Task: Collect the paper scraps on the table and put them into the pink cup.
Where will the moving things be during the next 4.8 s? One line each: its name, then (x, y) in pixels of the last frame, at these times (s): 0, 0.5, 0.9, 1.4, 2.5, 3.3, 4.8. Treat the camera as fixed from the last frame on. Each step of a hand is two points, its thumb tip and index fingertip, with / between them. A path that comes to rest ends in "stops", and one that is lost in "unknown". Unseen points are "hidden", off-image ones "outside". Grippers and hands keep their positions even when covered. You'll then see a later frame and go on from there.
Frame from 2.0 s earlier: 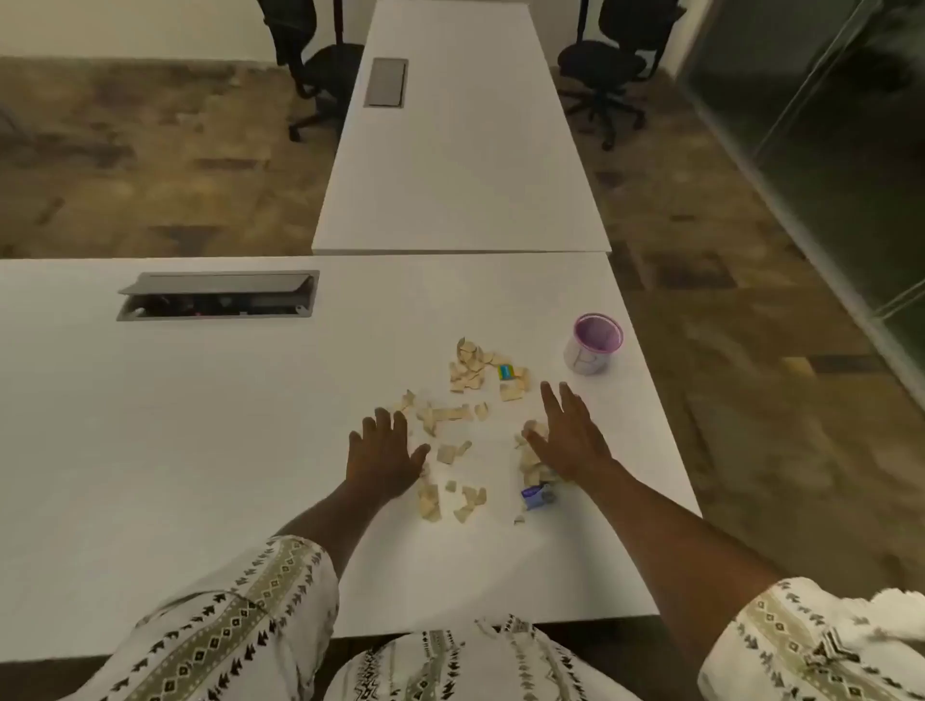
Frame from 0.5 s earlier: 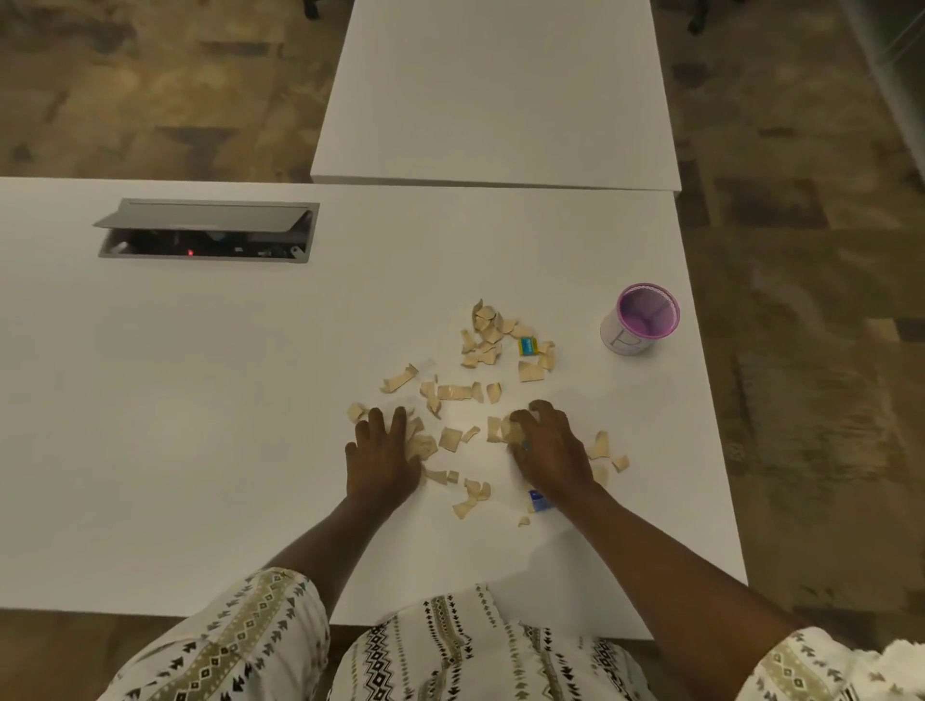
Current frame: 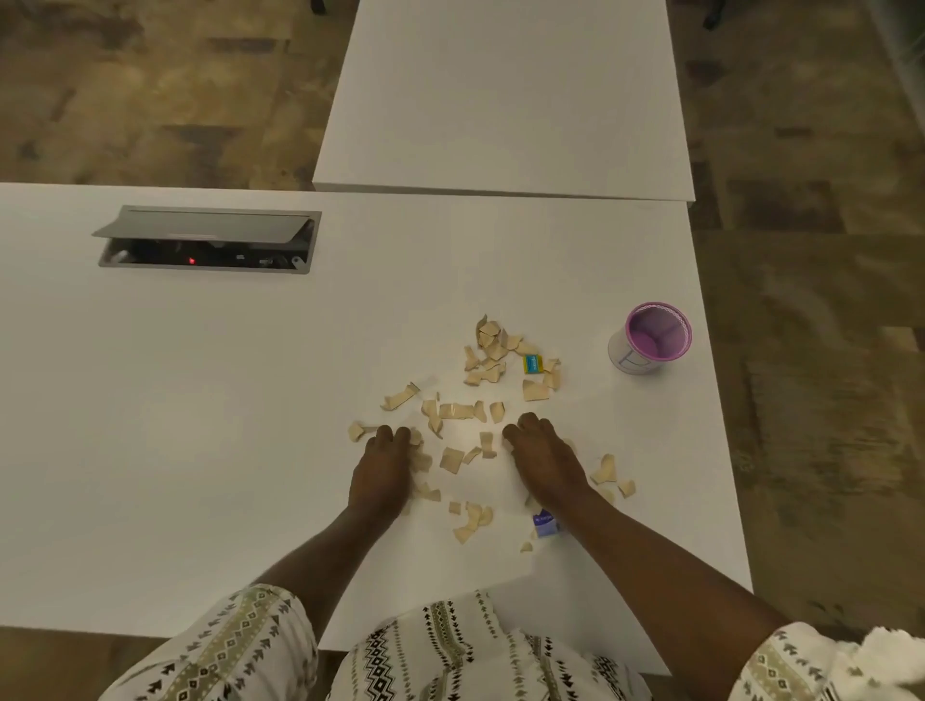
blue, green and yellow striped wrapper: hidden (536, 474) (536, 474) (536, 474) (536, 474) (533, 472) (511, 410)
small dark blue packet: (546, 523) (546, 523) (546, 523) (546, 523) (546, 523) (548, 507) (548, 428)
bunch of tan paper scraps: (409, 441) (425, 411) (469, 387) (537, 349) (645, 343) stops
bunch of tan paper scraps: (512, 438) (538, 413) (555, 388) (615, 355) (654, 347) stops
bunch of tan paper scraps: (610, 476) (610, 476) (610, 476) (610, 476) (610, 476) (584, 484) (604, 400)
left hand: (400, 460)/(405, 443) (423, 422)/(426, 405) (468, 390)/(477, 392) (537, 352)/(546, 348) (630, 329)/(631, 331) (548, 524)/(547, 472) (555, 443)/(545, 418)
right hand: (527, 446)/(511, 431) (534, 416)/(541, 411) (555, 385)/(561, 386) (618, 345)/(621, 348) (678, 355)/(678, 350) (558, 517)/(565, 470) (605, 397)/(603, 397)

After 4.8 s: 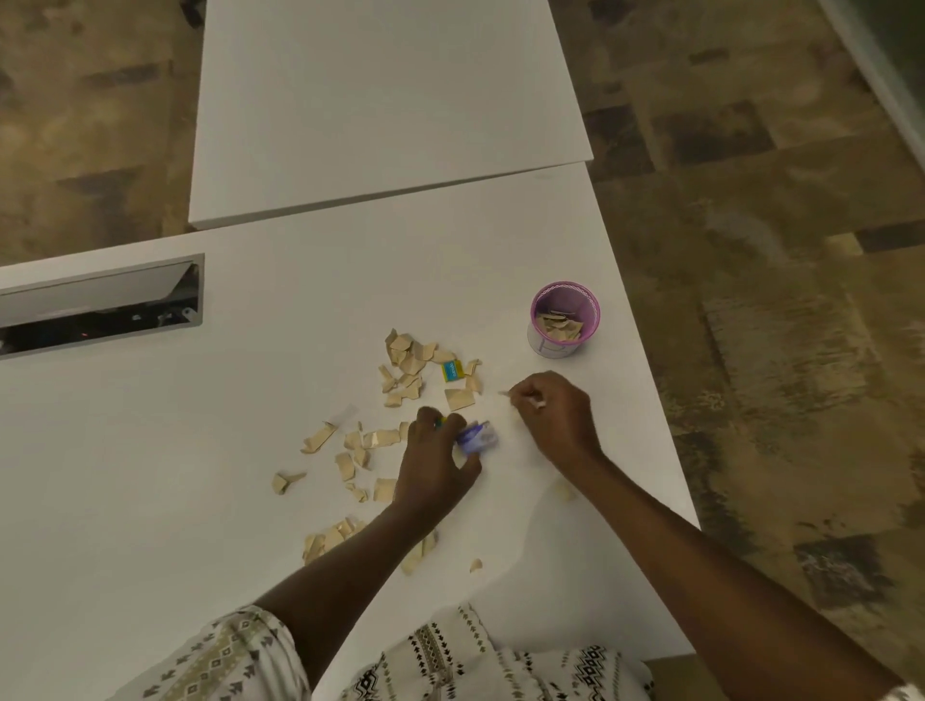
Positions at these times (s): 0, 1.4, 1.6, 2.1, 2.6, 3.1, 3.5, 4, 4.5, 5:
blue, green and yellow striped wrapper: (437, 425) (552, 312) (552, 312) (552, 312) (552, 312) (552, 312) (552, 312) (552, 312) (552, 312) hidden
bunch of tan paper scraps: (523, 397) (565, 323) (565, 323) (565, 323) (565, 323) (565, 323) (565, 323) (565, 323) (565, 323) hidden
bunch of tan paper scraps: (331, 539) (331, 539) (331, 539) (331, 539) (342, 535) (367, 499) (350, 478) (358, 464) (452, 362) (556, 296)
bunch of tan paper scraps: (409, 463) (409, 463) (409, 463) (409, 463) (409, 463) (382, 477) (375, 466) (409, 440) (513, 343) (570, 305)
left hand: (481, 454)/(468, 428) (445, 434)/(437, 392) (393, 493)/(380, 458) (419, 615)/(414, 613) (338, 555)/(297, 523) (380, 525)/(340, 476) (353, 504)/(357, 499) (355, 471)/(362, 461) (455, 365)/(457, 354) (556, 304)/(549, 285)
right hand: (522, 394)/(521, 395) (557, 470)/(565, 461) (485, 485)/(474, 471) (459, 597)/(452, 598) (472, 462)/(481, 423) (388, 506)/(374, 449) (375, 494)/(369, 479) (413, 438)/(401, 428) (504, 341)/(501, 330) (566, 304)/(565, 294)

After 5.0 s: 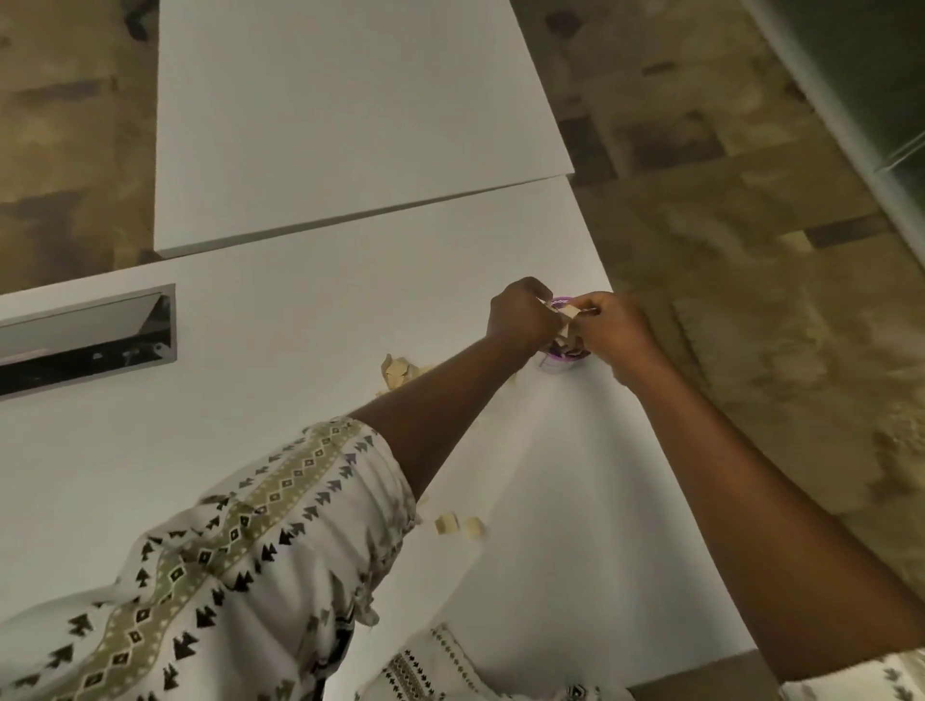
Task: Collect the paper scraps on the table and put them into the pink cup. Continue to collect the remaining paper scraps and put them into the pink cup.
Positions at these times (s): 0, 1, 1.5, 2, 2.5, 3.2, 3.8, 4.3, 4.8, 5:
bunch of tan paper scraps: hidden (467, 416) (439, 454) (393, 475) (412, 478) (466, 425) (564, 328) stops
bunch of tan paper scraps: hidden hidden (279, 530) (280, 507) (312, 486) (365, 468) (531, 333) (562, 316) hidden hidden
left hand: (561, 322)/(551, 302) (358, 444)/(355, 438) (371, 505)/(329, 470) (344, 532)/(293, 490) (338, 530)/(334, 501) (355, 469)/(361, 466) (519, 338)/(525, 335) (549, 319)/(563, 305) (459, 390)/(463, 377) (433, 434)/(432, 422)
right hand: (568, 320)/(565, 310) (460, 432)/(473, 367) (432, 470)/(444, 412) (401, 517)/(384, 459) (443, 487)/(426, 485) (460, 417)/(456, 413) (578, 322)/(574, 319) (589, 313)/(581, 292) (525, 373)/(544, 331) (520, 360)/(544, 343)

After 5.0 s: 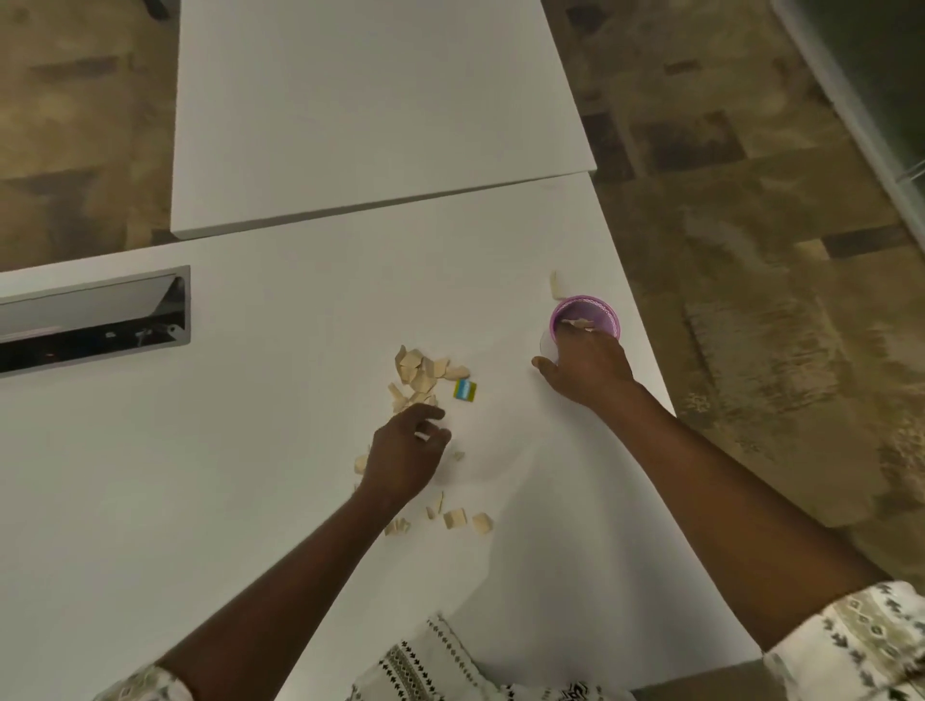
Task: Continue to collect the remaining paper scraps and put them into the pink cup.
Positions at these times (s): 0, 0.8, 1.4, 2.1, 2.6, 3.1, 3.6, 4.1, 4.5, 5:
bunch of tan paper scraps: (421, 376) (421, 376) (410, 370) (417, 414) (459, 382) (575, 315) (579, 327) (579, 325) (583, 332) (583, 332)
left hand: (447, 428)/(446, 416) (412, 443)/(412, 434) (375, 475)/(350, 449) (376, 500)/(376, 496) (362, 481)/(372, 486) (401, 429)/(418, 428) (534, 310)/(551, 311) (549, 304)/(558, 298) (444, 403)/(447, 394) (377, 491)/(370, 471)
right hand: (536, 357)/(561, 342) (489, 305)/(515, 280) (389, 398)/(387, 340) (430, 409)/(418, 413) (457, 386)/(453, 376) (570, 315)/(570, 305) (602, 330)/(584, 312) (589, 345)/(594, 309) (540, 370)/(566, 330) (552, 340)/(572, 334)

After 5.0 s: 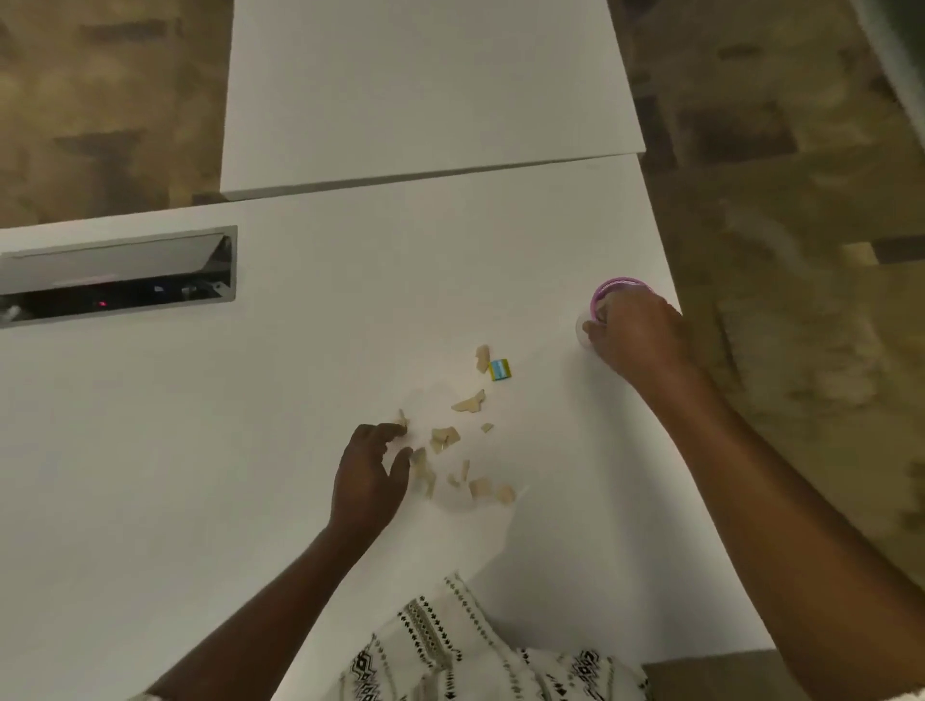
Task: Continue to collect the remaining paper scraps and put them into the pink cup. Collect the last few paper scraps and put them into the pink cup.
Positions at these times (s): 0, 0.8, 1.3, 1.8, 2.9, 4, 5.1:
bunch of tan paper scraps: (460, 460) (434, 425) (416, 437) (454, 418) (621, 313) stops
bunch of tan paper scraps: hidden hidden hidden (465, 446) (465, 446) (465, 446) (485, 417)
left hand: (408, 452)/(403, 433) (428, 453)/(398, 412) (384, 481)/(363, 457) (402, 468)/(389, 444) (447, 386)/(445, 395) (392, 405)/(397, 399) (401, 462)/(408, 455)
right hand: (591, 319)/(611, 314) (459, 414)/(458, 392) (411, 473)/(385, 431) (464, 417)/(454, 416) (637, 309)/(630, 294) (469, 488)/(505, 432) (484, 454)/(468, 449)

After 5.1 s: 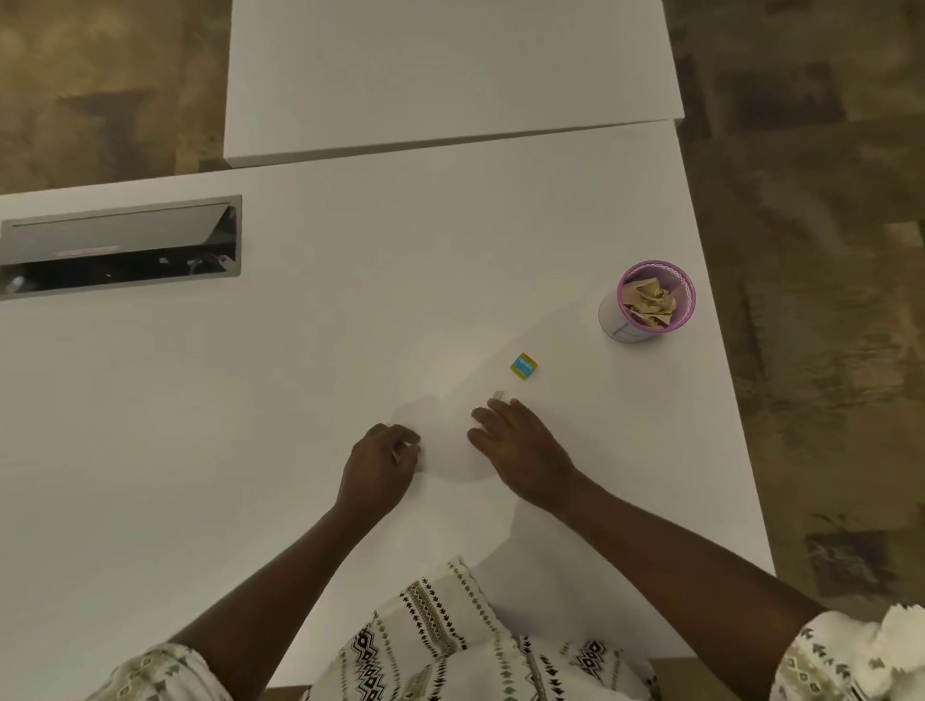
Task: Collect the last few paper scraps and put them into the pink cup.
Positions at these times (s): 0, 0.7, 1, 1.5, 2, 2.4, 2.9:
blue, green and yellow striped wrapper: (523, 366) (523, 366) (523, 366) (528, 364) (544, 365) (607, 309) (665, 291)
bunch of tan paper scraps: (497, 402) (550, 401) (553, 372) (642, 299) stops
left hand: (410, 449)/(417, 442) (496, 396)/(500, 382) (493, 393)/(503, 381) (505, 371)/(511, 370) (524, 367)/(530, 369) (588, 303)/(595, 314) (651, 280)/(662, 278)
right hand: (496, 443)/(479, 437) (555, 397)/(548, 397) (546, 363)/(544, 360) (653, 298)/(652, 289) (673, 331)/(682, 312) (592, 414)/(625, 378) (591, 414)/(623, 378)

